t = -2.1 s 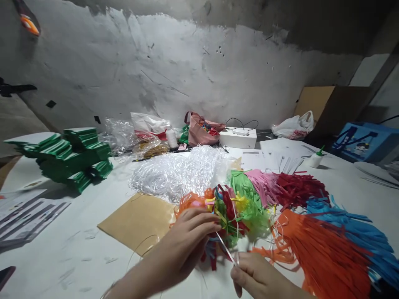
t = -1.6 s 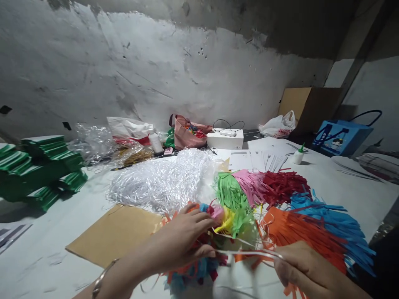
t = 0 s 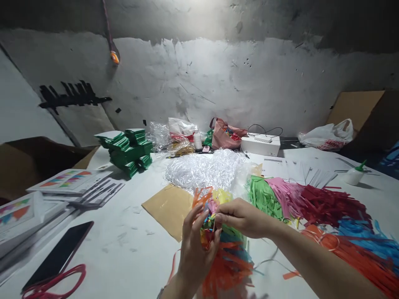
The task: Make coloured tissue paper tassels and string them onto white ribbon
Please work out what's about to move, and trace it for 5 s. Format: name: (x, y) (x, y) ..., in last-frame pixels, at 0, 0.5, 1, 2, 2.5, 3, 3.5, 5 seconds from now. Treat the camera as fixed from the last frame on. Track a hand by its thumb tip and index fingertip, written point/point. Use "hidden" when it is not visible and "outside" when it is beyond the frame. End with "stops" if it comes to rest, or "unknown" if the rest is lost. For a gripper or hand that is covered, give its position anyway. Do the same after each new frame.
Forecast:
multicoloured tissue tassel garland on white ribbon: (219, 245) (203, 253) (212, 247) (217, 278) (217, 283) (229, 286) (229, 283) (229, 288)
left hand: (212, 228)/(207, 212) (164, 268)/(169, 250) (185, 293)/(197, 274) (211, 234)/(217, 239) (213, 236)/(218, 239) (227, 284)/(215, 213) (213, 282)/(214, 224) (234, 277)/(229, 245)
right hand: (214, 218)/(220, 232) (207, 198)/(210, 212) (205, 213)/(214, 223) (232, 238)/(236, 251) (227, 244)/(229, 229) (217, 277)/(227, 274) (216, 261)/(224, 261) (210, 260)/(219, 255)

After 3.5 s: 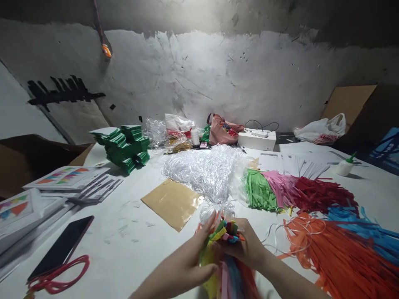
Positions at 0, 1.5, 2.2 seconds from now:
left hand: (210, 262)/(212, 212) (230, 257)/(226, 231) (227, 259)/(227, 245)
right hand: (213, 242)/(220, 243) (207, 242)/(216, 240) (224, 248)/(224, 249)

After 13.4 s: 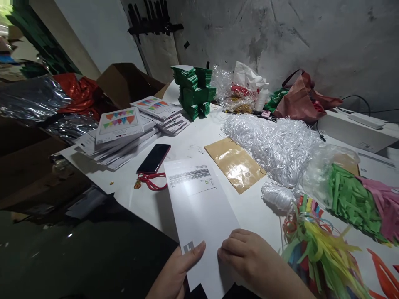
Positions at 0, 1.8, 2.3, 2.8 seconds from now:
flat white tassel bunting box: (203, 224) (192, 200) (244, 221) (198, 293)
left hand: (205, 240)/(212, 236) (192, 235)/(185, 227) unknown
right hand: (222, 263)/(220, 267) (245, 223)/(240, 228) (246, 231)/(235, 216) (240, 263)/(239, 235)

